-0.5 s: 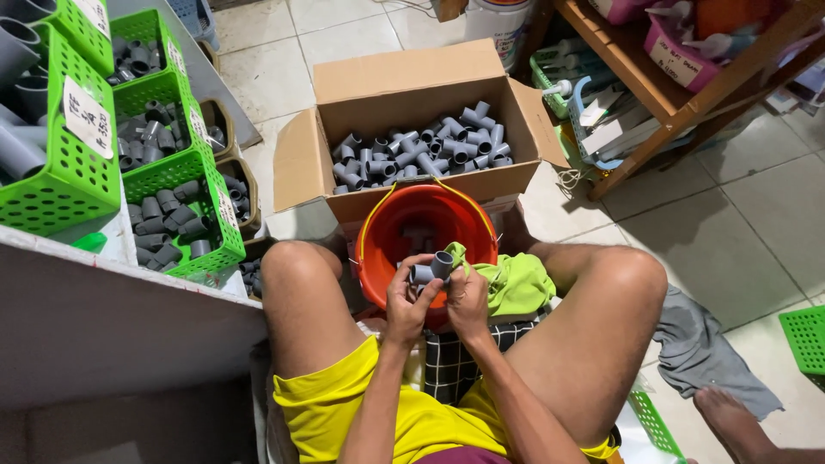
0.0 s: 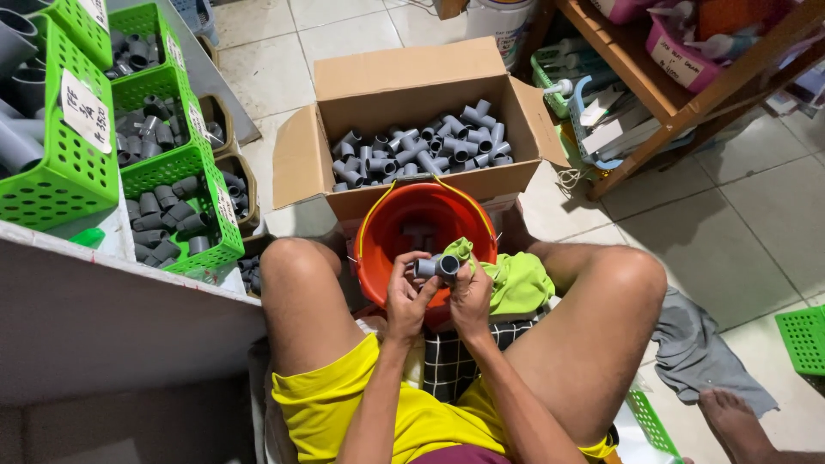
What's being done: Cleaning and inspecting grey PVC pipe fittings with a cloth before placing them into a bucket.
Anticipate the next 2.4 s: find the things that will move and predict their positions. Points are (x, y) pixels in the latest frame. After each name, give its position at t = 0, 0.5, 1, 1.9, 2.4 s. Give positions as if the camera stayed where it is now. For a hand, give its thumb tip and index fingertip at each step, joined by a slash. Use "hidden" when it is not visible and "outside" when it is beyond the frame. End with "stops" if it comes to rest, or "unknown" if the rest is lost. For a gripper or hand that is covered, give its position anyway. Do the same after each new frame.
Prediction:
grey PVC tee fitting: (436, 267) (433, 265) (422, 254) (426, 265) (422, 275)
right hand: (463, 260)/(448, 278) (459, 264)/(455, 269) (451, 267)/(446, 263) (455, 259)/(454, 246) (443, 258)/(432, 240)

